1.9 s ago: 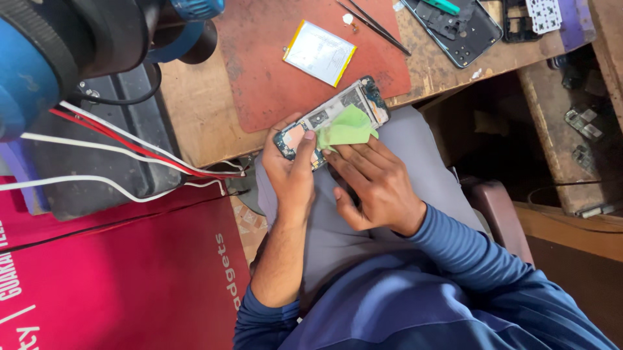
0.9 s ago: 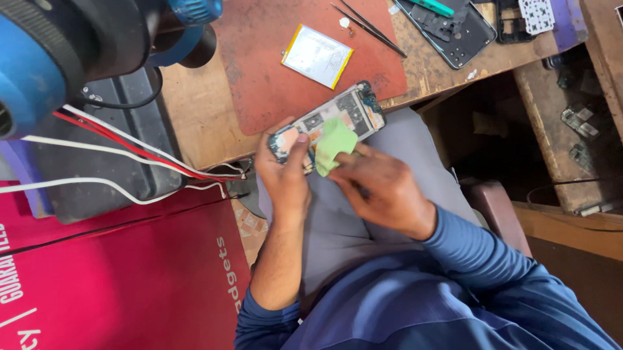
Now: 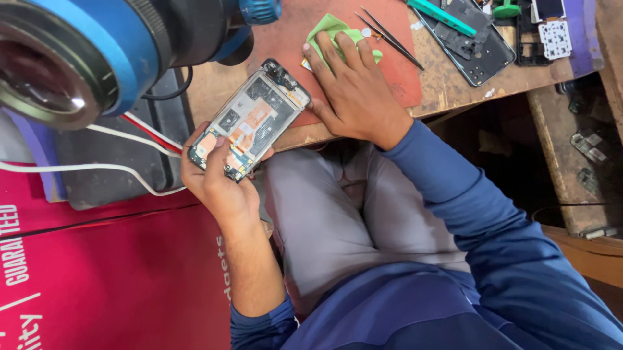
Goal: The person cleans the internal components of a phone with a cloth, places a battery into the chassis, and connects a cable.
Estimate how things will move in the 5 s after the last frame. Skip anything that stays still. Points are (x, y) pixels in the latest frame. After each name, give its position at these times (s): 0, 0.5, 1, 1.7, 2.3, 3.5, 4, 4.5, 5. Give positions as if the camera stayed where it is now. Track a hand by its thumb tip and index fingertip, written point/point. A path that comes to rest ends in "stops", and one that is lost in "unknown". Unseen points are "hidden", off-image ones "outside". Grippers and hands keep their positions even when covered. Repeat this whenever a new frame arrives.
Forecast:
opened smartphone chassis: (250, 120) (254, 120) (252, 122) (286, 127) (303, 123) (311, 168) (327, 170) (342, 172) (357, 174)
green cleaning cloth: (336, 37) (333, 54) (358, 72) (331, 124) (322, 133) (414, 201) (459, 171) (453, 169) (475, 162)
left hand: (220, 140)/(210, 121) (223, 139)/(215, 121) (223, 142)/(213, 123) (271, 142)/(252, 128) (282, 144)/(269, 129) (275, 181)/(256, 157) (363, 307)/(359, 268) (366, 303)/(363, 270) (323, 193)/(306, 173)
right hand: (312, 103)/(311, 50) (320, 96)/(317, 77) (326, 100)/(337, 82) (329, 161)/(339, 129) (312, 187)/(299, 158) (439, 219)/(442, 204) (486, 178)/(486, 175) (479, 173)/(479, 171) (492, 174)/(497, 166)

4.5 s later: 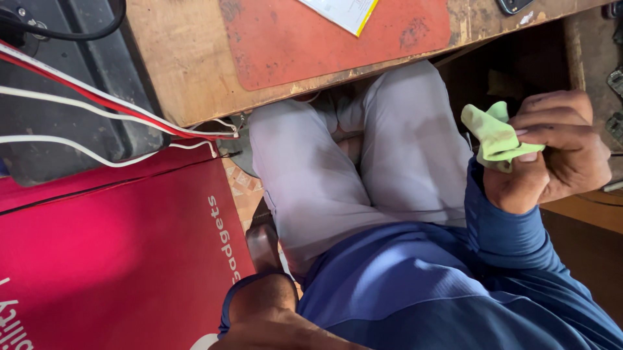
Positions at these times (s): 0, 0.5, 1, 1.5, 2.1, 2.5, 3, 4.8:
opened smartphone chassis: (336, 137) (355, 144) (351, 105) (348, 111) (263, 64) (213, 37) (205, 14) (206, 11)
green cleaning cloth: (496, 136) (531, 123) (377, 102) (377, 90) outside outside stops
white battery with yellow edges: (341, 11) (341, 11) (341, 11) (341, 11) (341, 11) (339, 1) (340, 24) (342, 26)
left hand: (374, 330)/(370, 289) (312, 181)/(286, 151) (340, 135)/(321, 107) (345, 130)/(328, 104) (228, 101)/(198, 77) (190, 88)/(149, 68) (218, 78)/(112, 53) unknown
right hand: (529, 137)/(526, 134) (558, 143)/(563, 129) (384, 157)/(365, 138) (411, 147)/(390, 122) outside (344, 47)/outside (353, 73)/outside (362, 133)/(363, 93)

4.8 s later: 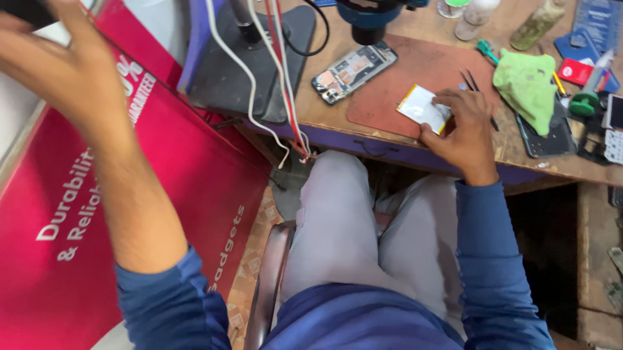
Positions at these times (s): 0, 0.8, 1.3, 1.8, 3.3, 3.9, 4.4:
red multimeter probe with lead: hidden (338, 199) (349, 206) (393, 183) (466, 66) stops
black multimeter probe with lead: hidden hidden (342, 203) (379, 183) (376, 92) stops
left hand: outside (327, 212)/(341, 192) (299, 224)/(315, 226) (399, 213)/(396, 168) (388, 93)/(380, 89) stops
right hand: (425, 128)/(436, 103) (330, 217)/(325, 207) (348, 221)/(340, 192) (392, 192)/(390, 186) (439, 73)/(435, 73) stops

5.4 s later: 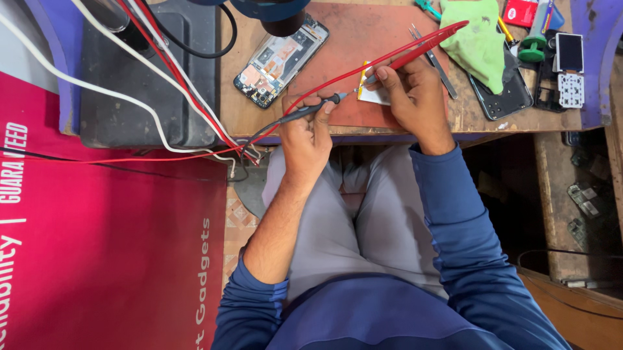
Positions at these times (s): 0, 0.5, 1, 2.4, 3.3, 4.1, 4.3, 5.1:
opened smartphone chassis: (281, 60) (281, 60) (281, 60) (281, 60) (281, 60) (288, 58) (285, 63) (326, 193)
white battery with yellow edges: (377, 86) (377, 86) (377, 86) (377, 86) (377, 86) (453, 151) (454, 161) (450, 205)
red multimeter probe with lead: (412, 54) (411, 54) (406, 67) (411, 100) hidden hidden hidden hidden
black multimeter probe with lead: (311, 109) (311, 109) (304, 120) (299, 141) hidden hidden hidden hidden
left hand: (328, 106)/(318, 103) (327, 107)/(317, 102) (319, 117)/(314, 113) (308, 140)/(292, 129) (168, 286)/(155, 280) (297, 104)/(247, 62) (304, 105)/(268, 68) (325, 193)/(328, 181)
right hand: (380, 68)/(375, 67) (380, 70)/(377, 71) (379, 79)/(375, 77) (385, 91)/(393, 78) (377, 121)/(403, 73) (468, 164)/(477, 152) (472, 182)/(481, 169) (490, 245)/(483, 238)

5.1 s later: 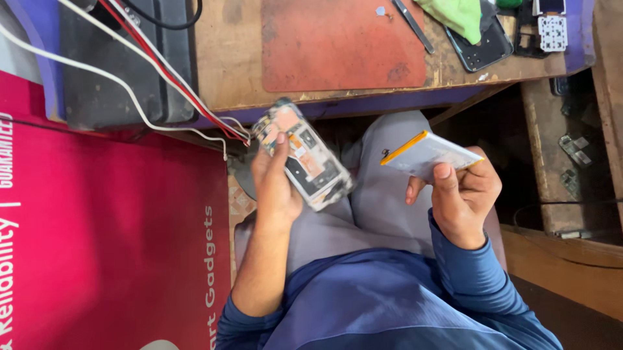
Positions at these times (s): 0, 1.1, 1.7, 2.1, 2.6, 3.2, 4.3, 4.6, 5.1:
opened smartphone chassis: (305, 156) (320, 151) (325, 159) (334, 159) (322, 142) (319, 152) (314, 175) stops
white battery with yellow edges: (430, 158) (349, 167) (386, 162) (390, 154) (347, 161) (436, 114) (422, 124) stops
left hand: (288, 140)/(293, 130) (329, 187)/(312, 120) (310, 148)/(318, 135) (331, 170)/(319, 133) (319, 180)/(311, 127) (315, 174)/(307, 122) (317, 161)/(316, 148) (315, 161)/(316, 147) (300, 188)/(315, 139)
right hand: (444, 168)/(441, 166) (359, 211)/(342, 173) (403, 187)/(388, 164) (399, 183)/(390, 159) (354, 190)/(347, 181) (427, 139)/(433, 122) (417, 147)/(421, 132) stops

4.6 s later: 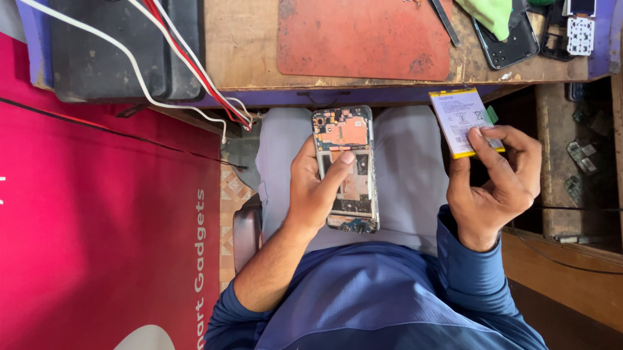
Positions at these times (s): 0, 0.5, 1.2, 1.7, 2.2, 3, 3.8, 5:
opened smartphone chassis: (347, 169) (349, 169) (352, 148) (348, 137) (349, 140) (395, 110) (444, 121) (454, 141)
white battery with yellow edges: (465, 122) (464, 123) (395, 158) (356, 150) (356, 154) (396, 129) (440, 137) (451, 158)
left hand: (348, 156)/(348, 140) (341, 186)/(348, 131) (337, 143)/(342, 115) (326, 136)/(338, 106) (329, 138)/(338, 110) (406, 108)/(395, 79) (451, 126)/(447, 97) (451, 140)/(452, 121)
right hand: (460, 149)/(471, 133) (460, 150)/(470, 133) (400, 192)/(401, 179) (365, 194)/(364, 162) (393, 177)/(394, 150) (420, 141)/(422, 121) (459, 118)/(471, 101) (465, 137)/(476, 121)

